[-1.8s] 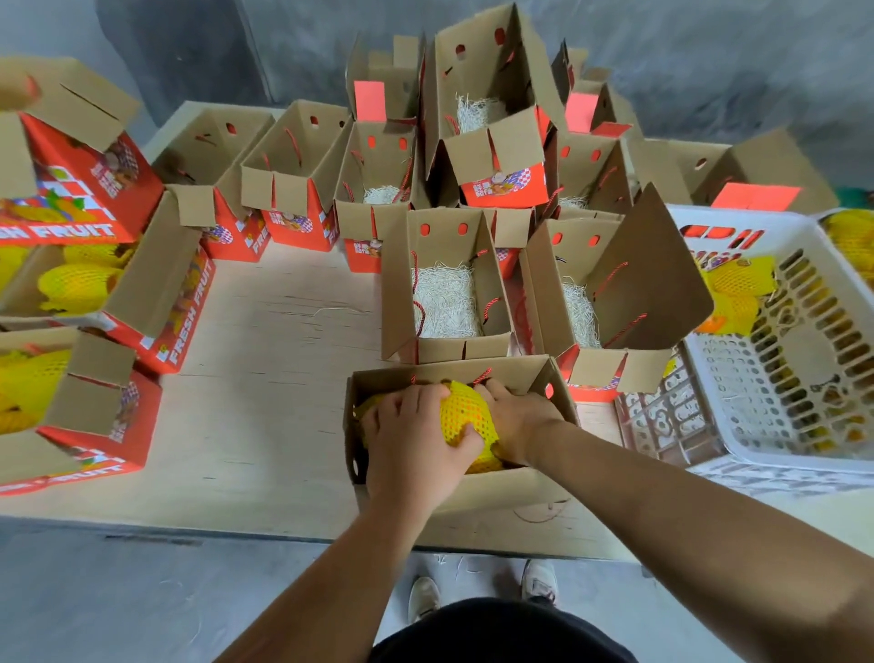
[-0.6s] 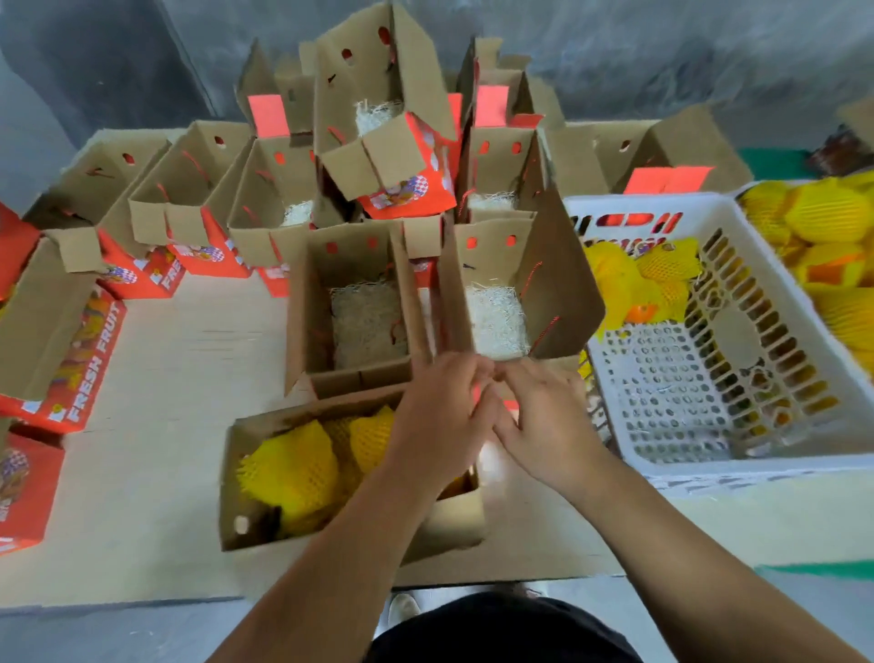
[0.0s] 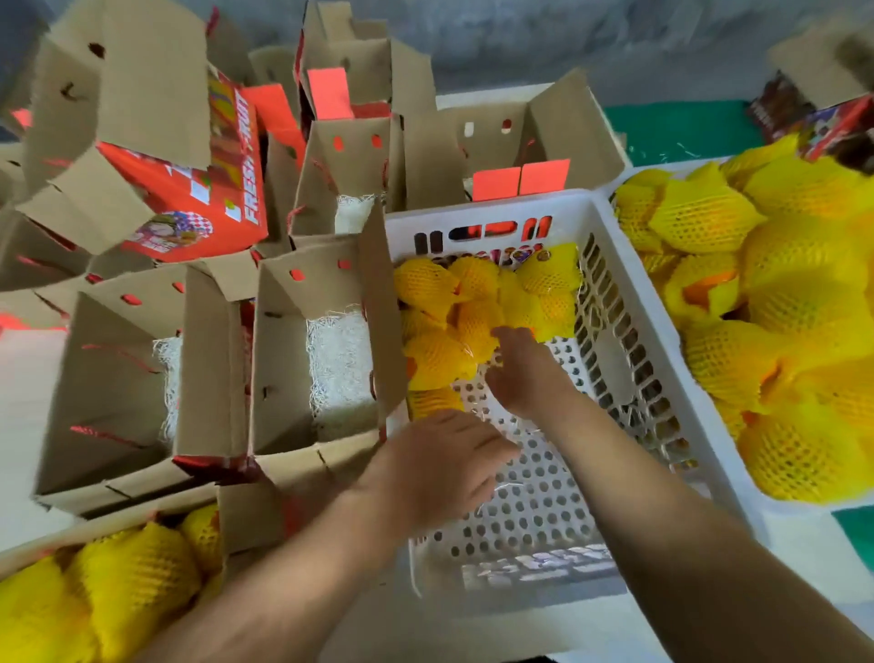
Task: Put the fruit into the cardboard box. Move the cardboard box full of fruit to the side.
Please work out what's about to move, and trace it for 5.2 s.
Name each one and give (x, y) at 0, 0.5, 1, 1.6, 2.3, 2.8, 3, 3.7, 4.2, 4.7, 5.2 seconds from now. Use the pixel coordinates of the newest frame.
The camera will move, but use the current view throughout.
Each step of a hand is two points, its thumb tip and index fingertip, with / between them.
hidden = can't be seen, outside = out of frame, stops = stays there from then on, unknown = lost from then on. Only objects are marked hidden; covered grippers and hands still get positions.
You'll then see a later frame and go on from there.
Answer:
red cardboard fruit box: (137, 581) (137, 581) (137, 581) (137, 581) (137, 581) (137, 581) (137, 581) (184, 591) (243, 526) (83, 578) outside
fruit in yellow foam net: (526, 309) (530, 312) (516, 378) (97, 538) (141, 561) (171, 554) (168, 561) (158, 586) (164, 583) outside outside
left hand: (490, 468)/(511, 448) (472, 428)/(471, 411) (489, 378)/(486, 354) (86, 592)/(89, 555) outside/(24, 605) (53, 652)/(82, 580) (38, 644)/(53, 583) outside outside outside outside
right hand: (492, 367)/(495, 329) (514, 351)/(531, 317) (510, 379)/(504, 352) (123, 557)/(128, 469) (141, 599)/(154, 537) (138, 605)/(169, 520) (96, 634)/(143, 537) (148, 591)/(196, 529) unknown

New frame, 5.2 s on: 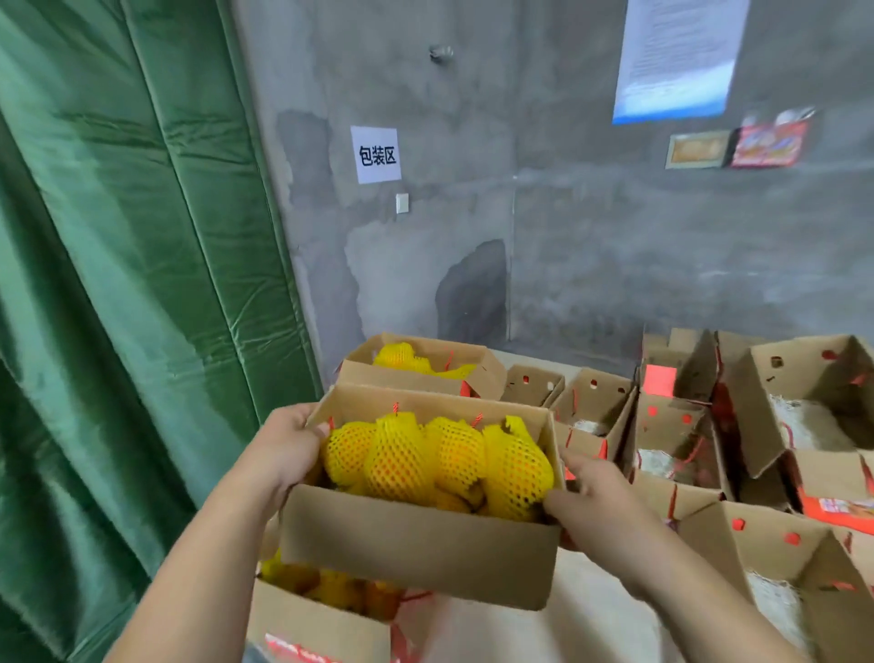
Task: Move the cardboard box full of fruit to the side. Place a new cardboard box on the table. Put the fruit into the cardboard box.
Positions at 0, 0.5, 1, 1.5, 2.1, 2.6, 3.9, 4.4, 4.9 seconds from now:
red cardboard fruit box: (430, 492) (412, 482) (410, 480) (367, 469) stops
fruit in yellow foam net: (516, 469) (436, 428) (427, 428) (440, 425) hidden hidden hidden hidden hidden
red cardboard box with shredded paper: (778, 588) (778, 588) (778, 588) (778, 588) outside outside outside stops
left hand: (327, 424)/(347, 426) (327, 405)/(329, 419) (361, 404)/(382, 396) (556, 472)/(577, 476) outside outside outside outside outside
right hand: (552, 501)/(521, 478) (452, 451)/(447, 442) (450, 444)/(450, 438) (601, 515)/(600, 502) outside outside outside outside outside

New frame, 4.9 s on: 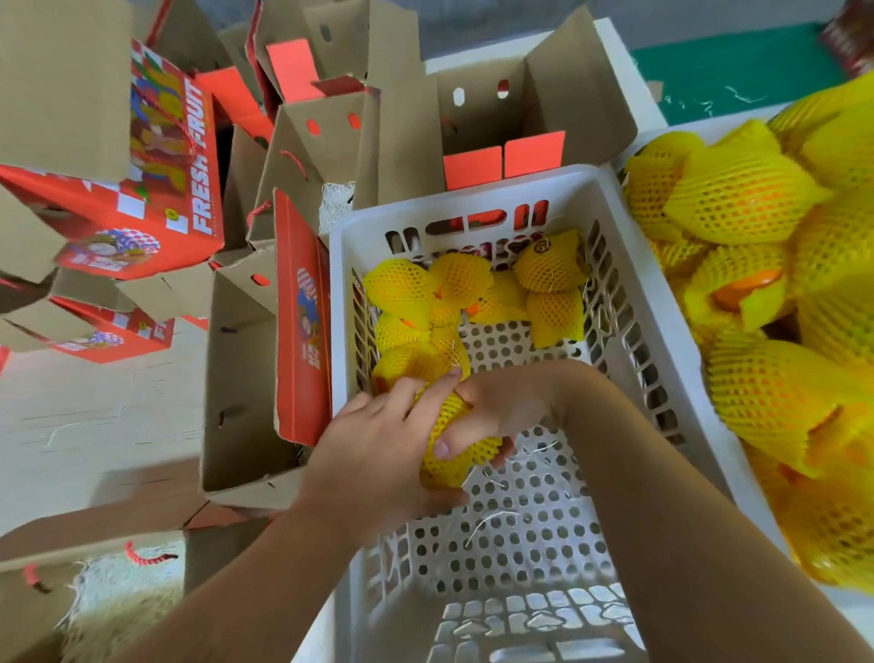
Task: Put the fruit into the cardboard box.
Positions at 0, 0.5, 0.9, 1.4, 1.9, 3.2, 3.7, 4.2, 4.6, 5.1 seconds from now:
fruit in yellow foam net: (457, 440) (459, 437) (459, 430) (453, 415) (250, 514) hidden (86, 580) (82, 574) (105, 564) (84, 574)
fruit in yellow foam net: (550, 262) (550, 262) (545, 264) (517, 305) (374, 522) (153, 571) stops
left hand: (473, 501)/(451, 371) (464, 487)/(430, 407) (479, 482)/(436, 392) (483, 467)/(425, 363) (84, 560)/(253, 472) unknown
right hand: (436, 452)/(435, 432) (481, 306)/(486, 288) (544, 304)/(550, 248) (483, 307)/(527, 305) (300, 521)/(366, 455) (148, 588)/(186, 545) (35, 587)/(65, 598) outside/(38, 571) (60, 623)/(106, 549) outside/(16, 647)

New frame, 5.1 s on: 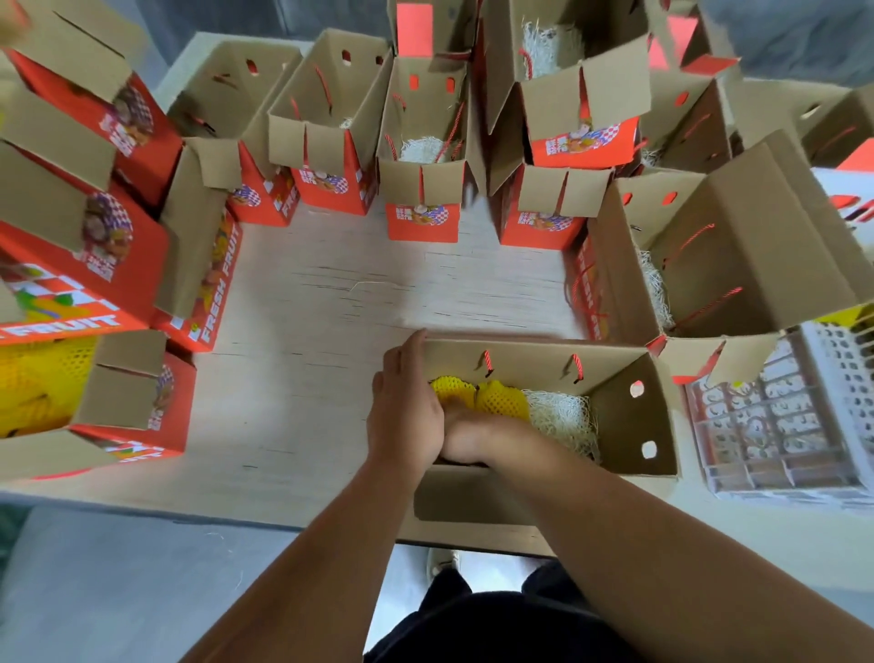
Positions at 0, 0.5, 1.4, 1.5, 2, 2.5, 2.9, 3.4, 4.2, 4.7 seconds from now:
fruit in yellow foam net: (857, 296) (857, 296) (858, 287) (844, 297) (863, 304) (869, 312) outside outside outside outside
fruit in yellow foam net: (769, 248) (769, 248) (769, 248) (769, 248) (769, 248) (769, 248) (769, 248) (769, 248) (783, 260) outside
left hand: (416, 380)/(421, 330) (650, 322)/(660, 312) (845, 317)/(833, 325) (840, 320)/(825, 330) (860, 329)/(841, 278) (860, 339)/(828, 283) outside/(854, 261) outside/(855, 275) outside/(867, 271) outside
right hand: (417, 440)/(416, 434) (638, 339)/(625, 352) (836, 317)/(856, 272) (835, 324)/(857, 283) (850, 309)/(857, 277) outside/(835, 297) outside/(829, 281) outside/(851, 267) (776, 287)/(802, 243) outside

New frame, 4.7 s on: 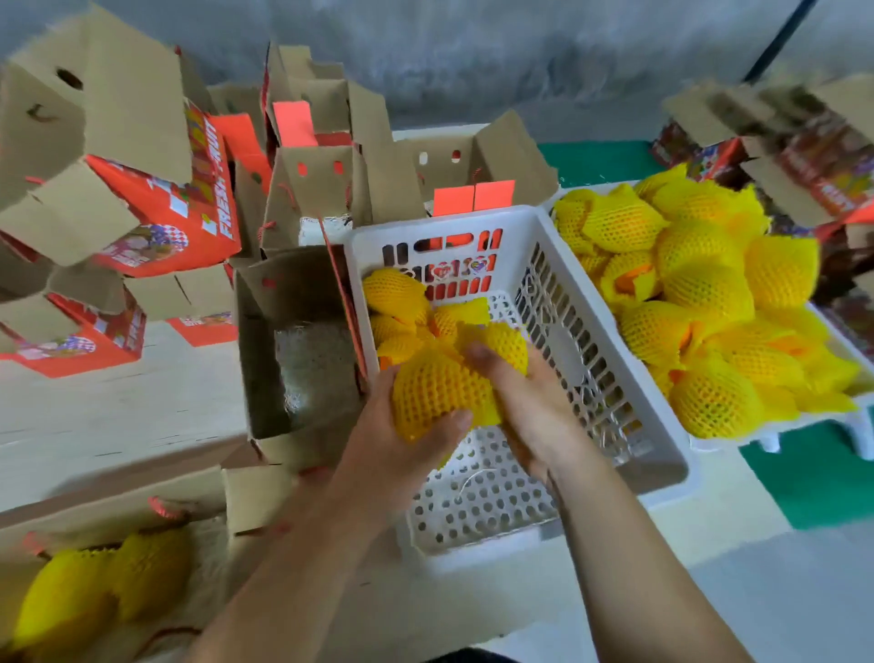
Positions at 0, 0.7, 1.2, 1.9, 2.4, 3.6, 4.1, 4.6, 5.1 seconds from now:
fruit in yellow foam net: (437, 391) outside (51, 577) (65, 635) hidden (89, 641) stops
fruit in yellow foam net: (494, 355) (69, 592) (192, 545) (89, 603) (89, 603) hidden hidden hidden hidden
fruit in yellow foam net: (459, 319) (459, 319) (459, 319) (459, 319) (459, 319) (459, 319) (465, 348) (445, 373) (435, 367)
left hand: (468, 412)/(435, 361) outside (34, 618)/outside outside outside (445, 390)/(443, 388) (456, 387)/(432, 397) (443, 363)/(427, 385) (441, 370)/(424, 388)
right hand: (465, 349)/(468, 338) (53, 596)/(129, 530) (187, 526)/(233, 498) outside/(54, 604) outside/(55, 642) (461, 355)/(453, 317) (468, 364)/(466, 325) (480, 371)/(449, 328) (446, 369)/(447, 353)

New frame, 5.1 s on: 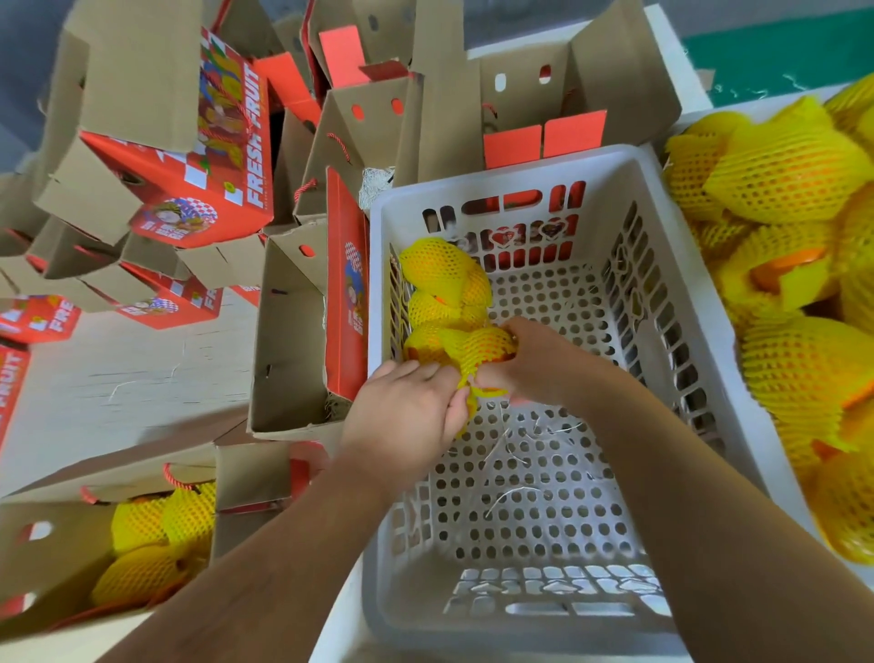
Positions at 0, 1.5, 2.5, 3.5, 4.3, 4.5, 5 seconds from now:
fruit in yellow foam net: (483, 355) (489, 360) (497, 386) (492, 386) (493, 388) (496, 391) (497, 397)
left hand: (458, 383)/(438, 400) (464, 371)/(432, 403) (452, 375)/(450, 404) (463, 385)/(459, 387) (444, 397)/(445, 395) (473, 407)/(463, 397) (455, 399)/(452, 416)
right hand: (469, 379)/(480, 353) (487, 381)/(466, 334) (487, 386)/(488, 364) (485, 371)/(481, 362) (485, 373)/(483, 361) (487, 371)/(485, 364) (488, 382)/(485, 378)

